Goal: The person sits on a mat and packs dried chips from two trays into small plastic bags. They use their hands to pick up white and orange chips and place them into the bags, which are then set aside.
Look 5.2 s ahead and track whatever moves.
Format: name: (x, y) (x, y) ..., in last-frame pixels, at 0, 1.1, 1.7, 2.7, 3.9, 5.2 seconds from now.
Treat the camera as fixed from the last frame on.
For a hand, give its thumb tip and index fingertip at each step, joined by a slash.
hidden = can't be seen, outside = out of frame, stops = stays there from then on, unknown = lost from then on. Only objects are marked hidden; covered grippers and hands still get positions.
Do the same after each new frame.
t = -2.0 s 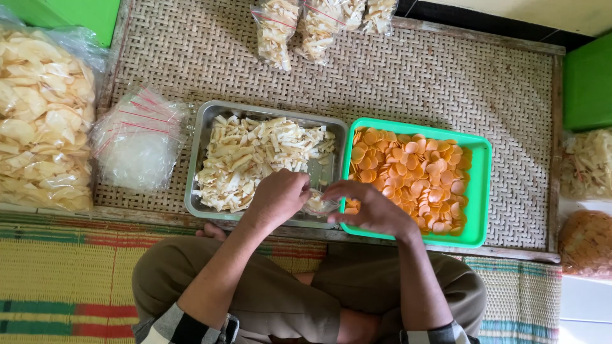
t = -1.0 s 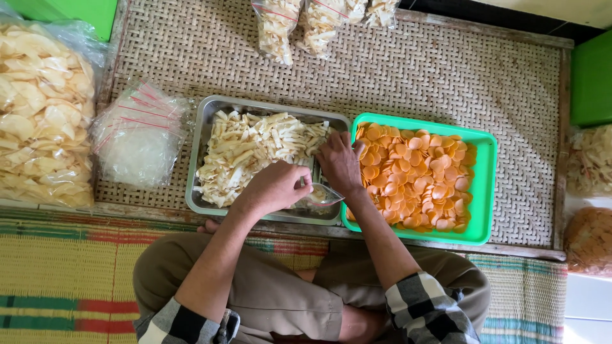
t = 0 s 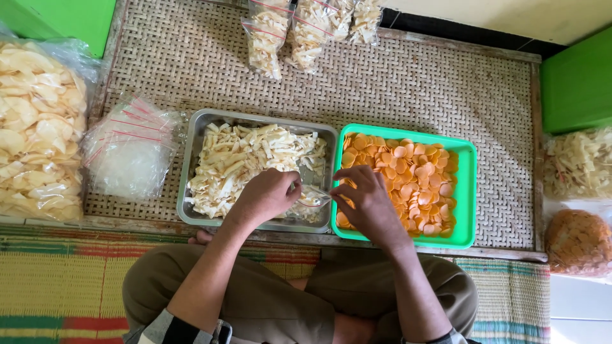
right hand: (334, 197)/(335, 197) (343, 176)/(335, 166) (310, 161)/(312, 161) (314, 192)/(316, 193) (343, 180)/(335, 172) (328, 193)/(329, 193)

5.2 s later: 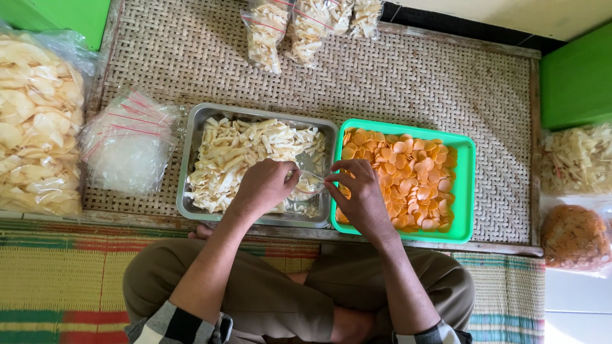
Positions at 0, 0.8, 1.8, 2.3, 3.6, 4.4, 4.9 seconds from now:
left hand: (297, 174)/(296, 178) (300, 176)/(297, 181) (293, 179)/(290, 189) (290, 179)/(287, 188) (292, 179)/(291, 187) (296, 177)/(294, 187) (302, 175)/(297, 184)
right hand: (326, 182)/(327, 182) (310, 186)/(312, 186) (319, 172)/(318, 164) (313, 154)/(308, 148) (336, 168)/(335, 170) (311, 187)/(309, 184) (307, 195)/(305, 190)

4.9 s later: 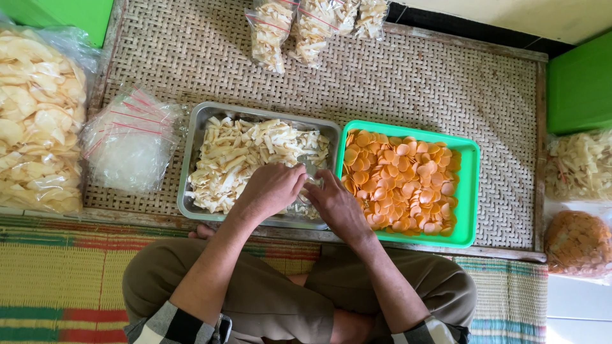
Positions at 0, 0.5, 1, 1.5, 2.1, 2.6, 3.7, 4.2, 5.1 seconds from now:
white dried chip: hidden hidden hidden hidden (338, 161) (310, 177) hidden hidden hidden
left hand: (303, 175)/(298, 183) (298, 174)/(294, 182) (297, 176)/(293, 184) (295, 175)/(291, 183) (296, 174)/(292, 181) (299, 175)/(298, 181) (301, 189)/(303, 185) (305, 189)/(306, 187) (302, 178)/(303, 183)
right hand: (307, 194)/(306, 189) (300, 210)/(302, 193) (338, 168)/(332, 162) (331, 167)/(329, 169) (339, 171)/(337, 172) (313, 186)/(311, 185) (315, 205)/(316, 209) (322, 203)/(314, 199) (322, 163)/(324, 161)

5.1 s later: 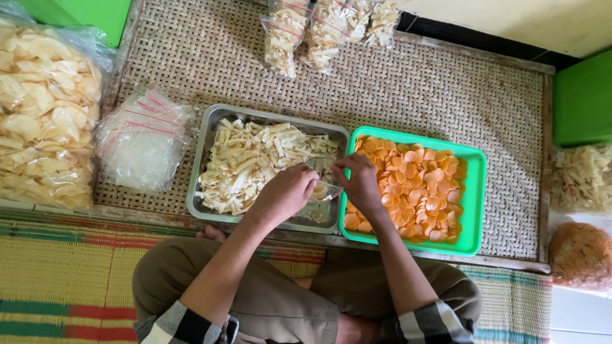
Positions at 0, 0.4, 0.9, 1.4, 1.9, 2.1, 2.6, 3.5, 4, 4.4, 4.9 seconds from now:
right hand: (331, 168)/(333, 167) (343, 179)/(343, 179) (330, 189)/(331, 188) (323, 199)/(320, 194) (341, 167)/(335, 162) (336, 157)/(326, 148) (330, 155)/(329, 155) (325, 188)/(325, 183) (323, 196)/(317, 190) (330, 193)/(313, 189) (325, 159)/(326, 150)

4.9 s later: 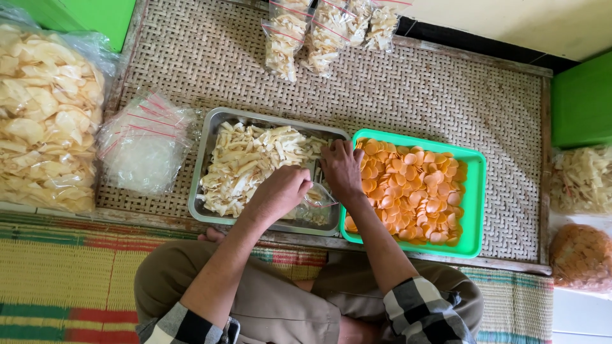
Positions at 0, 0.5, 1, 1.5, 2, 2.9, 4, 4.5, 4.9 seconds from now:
right hand: (323, 162)/(325, 153) (337, 151)/(339, 152) (355, 183)/(351, 192) (327, 197)/(329, 195) (320, 200)/(319, 201) (312, 219)/(314, 207) (334, 172)/(337, 174) (328, 169)/(333, 168) (342, 175)/(343, 174)

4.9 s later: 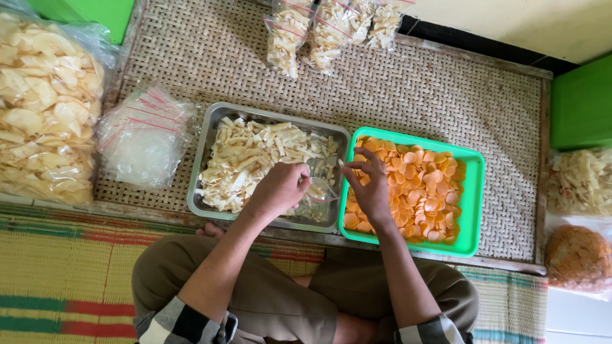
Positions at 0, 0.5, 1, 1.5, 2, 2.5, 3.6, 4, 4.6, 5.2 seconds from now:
left hand: (308, 184)/(306, 186) (310, 182)/(310, 186) (310, 182)/(310, 187) (305, 184)/(304, 189) (301, 189)/(305, 183) (302, 185)/(303, 186) (308, 182)/(309, 187) (311, 184)/(311, 187) (297, 184)/(296, 187) (296, 184)/(294, 189)
right hand: (344, 170)/(345, 168) (330, 186)/(329, 184) (331, 201)/(319, 194) (352, 180)/(345, 170) (332, 173)/(337, 166) (331, 175)/(336, 173) (314, 191)/(314, 190) (325, 188)/(321, 187) (331, 194)/(330, 184) (328, 188)/(330, 189)

